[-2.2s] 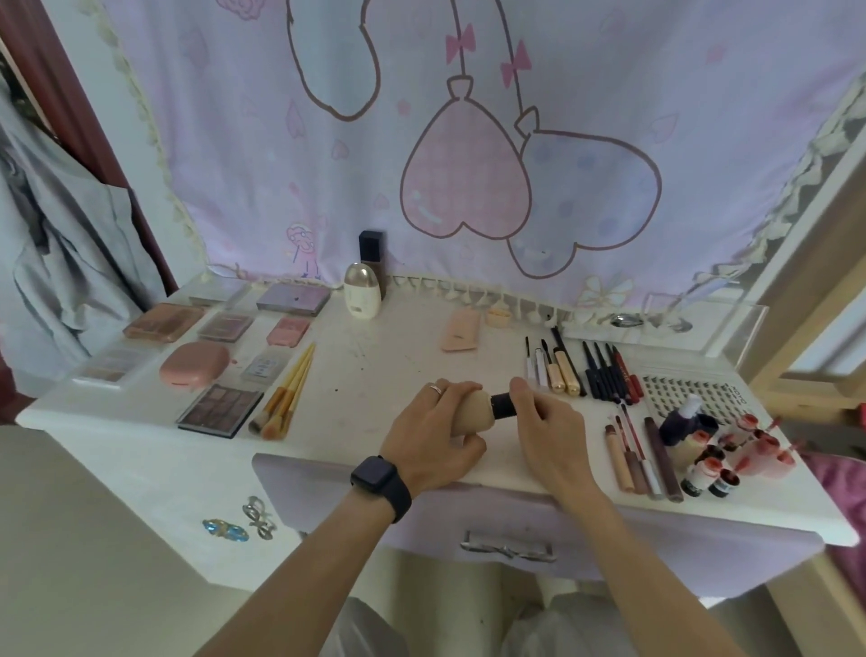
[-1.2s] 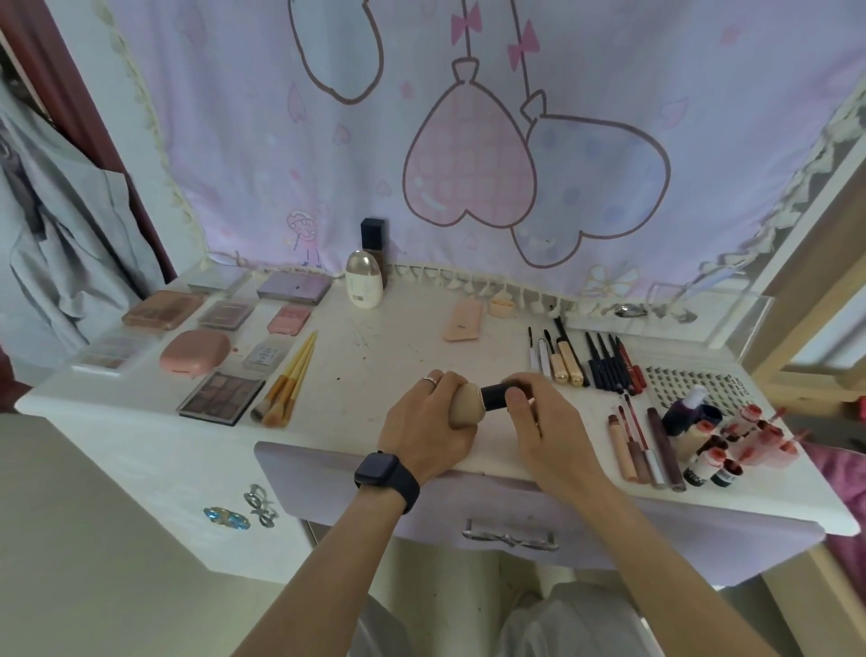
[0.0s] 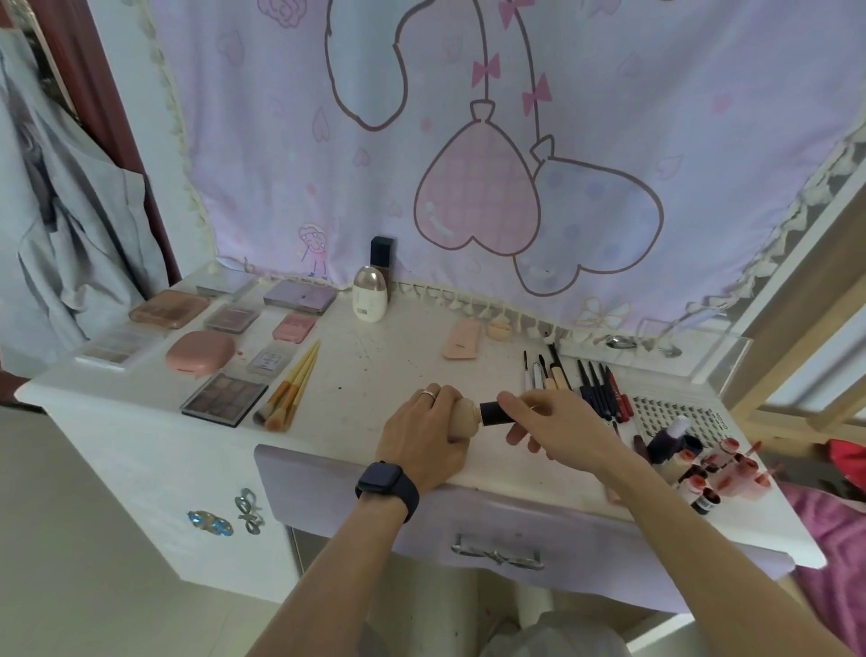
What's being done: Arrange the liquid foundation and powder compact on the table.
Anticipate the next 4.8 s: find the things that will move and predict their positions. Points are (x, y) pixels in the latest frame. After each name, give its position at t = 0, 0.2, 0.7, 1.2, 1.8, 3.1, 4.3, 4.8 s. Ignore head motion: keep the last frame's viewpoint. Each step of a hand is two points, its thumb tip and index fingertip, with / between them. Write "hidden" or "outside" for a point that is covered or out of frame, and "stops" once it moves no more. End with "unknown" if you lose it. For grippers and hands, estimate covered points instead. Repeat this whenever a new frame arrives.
beige foundation bottle: (461, 419) (461, 418) (461, 419) (460, 416) (459, 413) (456, 410) (468, 353) (469, 353)
black round cap with applicator wand: (495, 413) (499, 411) (499, 412) (516, 409) (527, 404) (547, 404) (512, 358) (508, 362)
left hand: (464, 421)/(457, 402) (465, 423)/(458, 402) (464, 426)/(459, 403) (466, 422)/(457, 398) (466, 421)/(453, 397) (464, 419)/(450, 399) (489, 371)/(465, 342) (480, 368)/(463, 343)
right hand: (500, 394)/(499, 409) (503, 414)/(500, 389) (497, 399)/(494, 396) (516, 415)/(505, 395) (528, 407)/(516, 385) (547, 410)/(537, 387) (506, 358)/(517, 357) (502, 360)/(517, 357)

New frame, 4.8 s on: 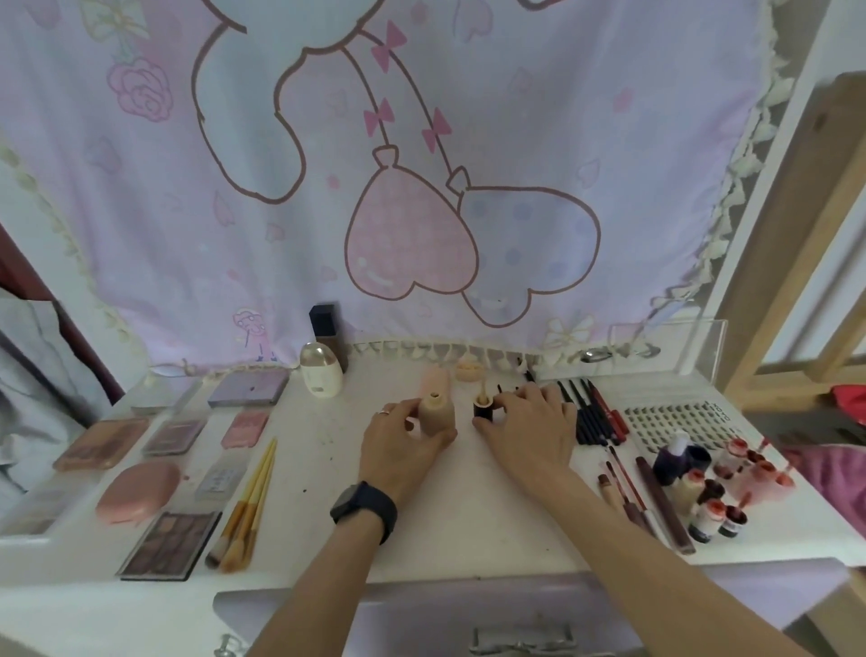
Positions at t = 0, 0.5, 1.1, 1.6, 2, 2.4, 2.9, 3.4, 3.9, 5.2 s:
white oval bottle: (322, 379) (322, 379) (322, 379) (322, 379) (322, 379) (322, 379) (322, 379) (317, 369) (448, 493) (460, 509)
shiny rose-gold dome cap: (317, 355) (317, 355) (317, 355) (317, 355) (317, 355) (317, 355) (317, 355) (314, 351) (484, 485) (496, 506)
left hand: (454, 427)/(429, 401) (454, 419)/(433, 395) (447, 418)/(426, 395) (451, 418)/(428, 396) (453, 419)/(430, 400) (386, 425)/(368, 396) (342, 378)/(277, 359) (340, 361)/(312, 362) (482, 514)/(451, 440) (466, 474)/(471, 508)
right hand: (475, 409)/(492, 399) (477, 406)/(493, 400) (477, 408)/(493, 404) (477, 409)/(492, 405) (478, 412)/(493, 404) (465, 478)/(470, 458) (430, 518)/(427, 491) (431, 520)/(428, 491) (476, 469)/(468, 485) (496, 506)/(495, 510)

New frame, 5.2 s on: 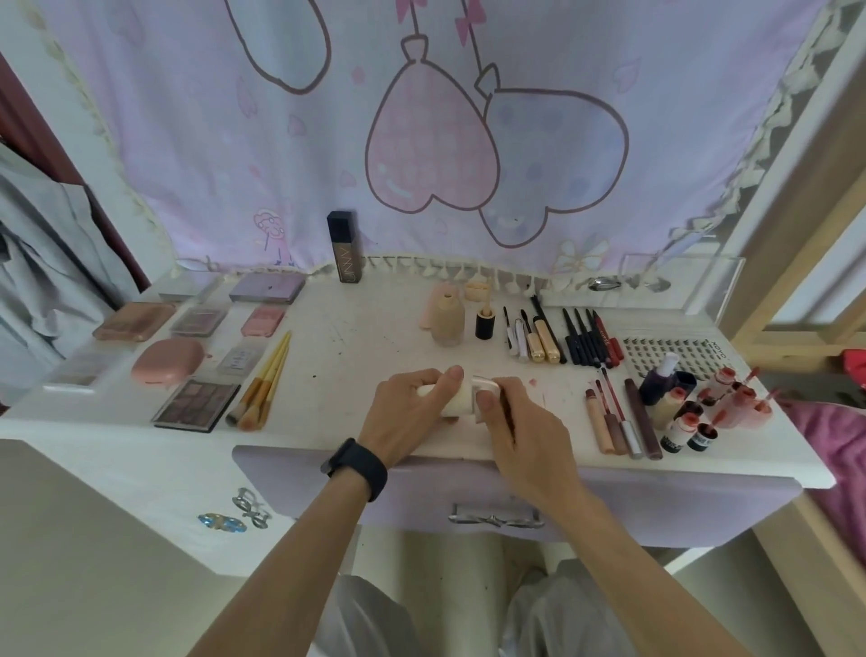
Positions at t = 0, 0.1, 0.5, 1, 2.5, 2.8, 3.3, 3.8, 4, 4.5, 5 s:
white oval bottle: (452, 398) (454, 395) (457, 394) (456, 396) (452, 392) (448, 390) (438, 366) (447, 357) stops
shiny rose-gold dome cap: (484, 397) (484, 393) (489, 391) (488, 394) (497, 385) (504, 384) (508, 378) (507, 381) (504, 381) (508, 371) (492, 370)
left hand: (461, 366)/(463, 399) (456, 361)/(455, 403) (452, 361)/(454, 400) (453, 361)/(451, 398) (465, 368)/(462, 385) (459, 364)/(458, 379) (444, 358)/(439, 351) (451, 356)/(440, 340) (442, 352)/(432, 336) (429, 362)/(425, 340) (431, 365)/(425, 348)
right hand: (485, 395)/(484, 403) (487, 393)/(479, 386) (485, 402)/(488, 360) (489, 400)/(483, 378) (498, 391)/(496, 369) (504, 390)/(504, 370) (513, 389)/(518, 364) (512, 387)/(515, 362) (511, 387)/(515, 362) (510, 375)/(506, 351) (497, 365)/(491, 350)

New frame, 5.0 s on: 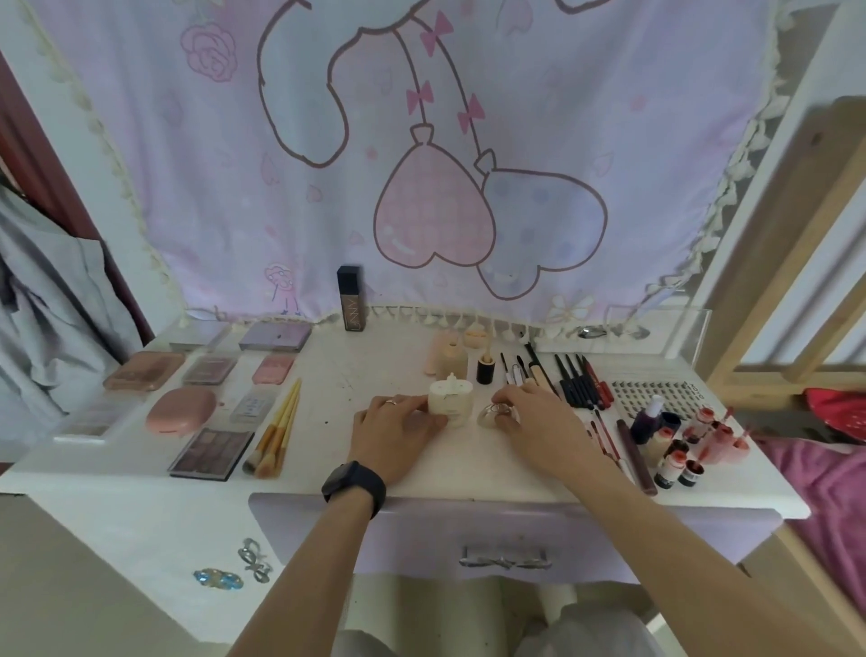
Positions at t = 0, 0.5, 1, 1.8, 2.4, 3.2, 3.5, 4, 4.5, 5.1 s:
brown rectangular foundation bottle: (353, 312) (353, 312) (353, 312) (353, 312) (367, 321) (445, 451) (480, 469) (477, 473) (498, 487) (489, 479)
black square cap: (349, 279) (349, 279) (349, 279) (349, 279) (359, 288) (420, 399) (474, 410) (511, 441) (542, 482) (536, 475)
left hand: (439, 410)/(432, 394) (441, 412)/(434, 397) (446, 421)/(434, 397) (370, 331)/(344, 292) (362, 303)/(352, 276) (442, 415)/(420, 398) (493, 439)/(486, 431) (507, 477)/(492, 451) (537, 497)/(512, 469) (527, 487)/(509, 471)
right hand: (500, 409)/(494, 394) (504, 404)/(500, 392) (509, 407)/(505, 385) (467, 462)/(466, 447) (468, 461)/(465, 443) (449, 501)/(468, 448) (491, 496)/(490, 481) (550, 454)/(530, 456) (541, 440)/(548, 487) (544, 433)/(554, 483)

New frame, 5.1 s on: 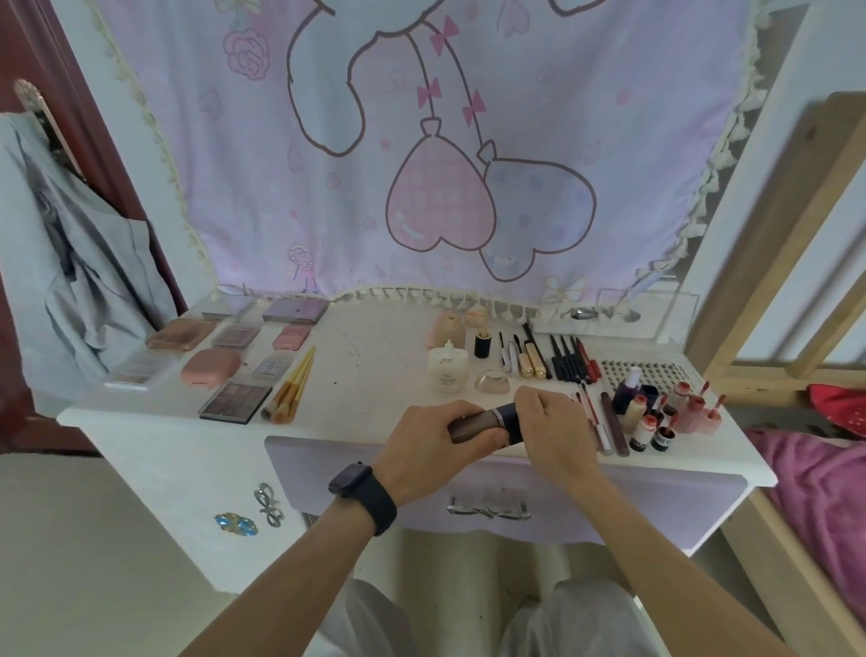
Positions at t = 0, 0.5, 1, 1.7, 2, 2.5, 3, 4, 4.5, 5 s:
brown rectangular foundation bottle: (472, 428) (467, 419) (437, 400) stops
black square cap: (510, 421) (510, 411) (524, 388) (507, 412) (502, 403) (494, 409) stops
left hand: (501, 430)/(488, 419) (490, 416)/(484, 414) (447, 385)/(449, 386) (453, 413)/(445, 382) (455, 418)/(447, 393) (447, 427)/(435, 405) (443, 424)/(434, 409) (443, 423)/(435, 406) (444, 424)/(432, 409) (331, 411)/(333, 389)
right hand: (521, 388)/(526, 429) (519, 375)/(525, 413) (527, 346)/(506, 388) (502, 397)/(506, 398) (497, 407)/(512, 387) (492, 421)/(504, 387) (491, 420)/(501, 385) (489, 425)/(497, 396) (487, 426)/(494, 397) (446, 464)/(445, 448)

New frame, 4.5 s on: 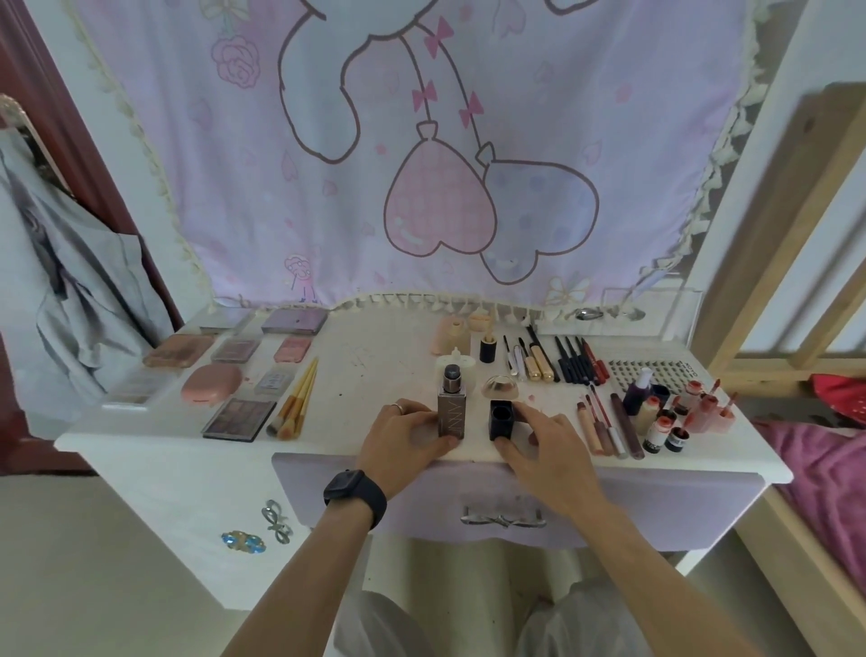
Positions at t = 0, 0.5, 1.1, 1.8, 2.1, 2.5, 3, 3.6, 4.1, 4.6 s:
bunch of yellow makeup brushes: (294, 402) (294, 402) (306, 392) (417, 398) (419, 400) (420, 404) (423, 403) (425, 403) (421, 411) (421, 411)
left hand: (455, 434)/(441, 418) (338, 425)/(339, 402) (306, 417)/(312, 403) (422, 420)/(417, 404) (422, 428)/(415, 409) (427, 430)/(422, 410) (430, 428)/(425, 410) (435, 436)/(427, 412) (382, 440)/(380, 409) (262, 429)/(221, 407)
right hand: (499, 434)/(504, 403) (460, 475)/(458, 459) (386, 483)/(370, 449) (509, 470)/(531, 434) (509, 472)/(530, 435) (508, 473)/(529, 435) (509, 473)/(528, 435) (509, 474)/(528, 435) (515, 481)/(517, 452) (313, 457)/(305, 422)

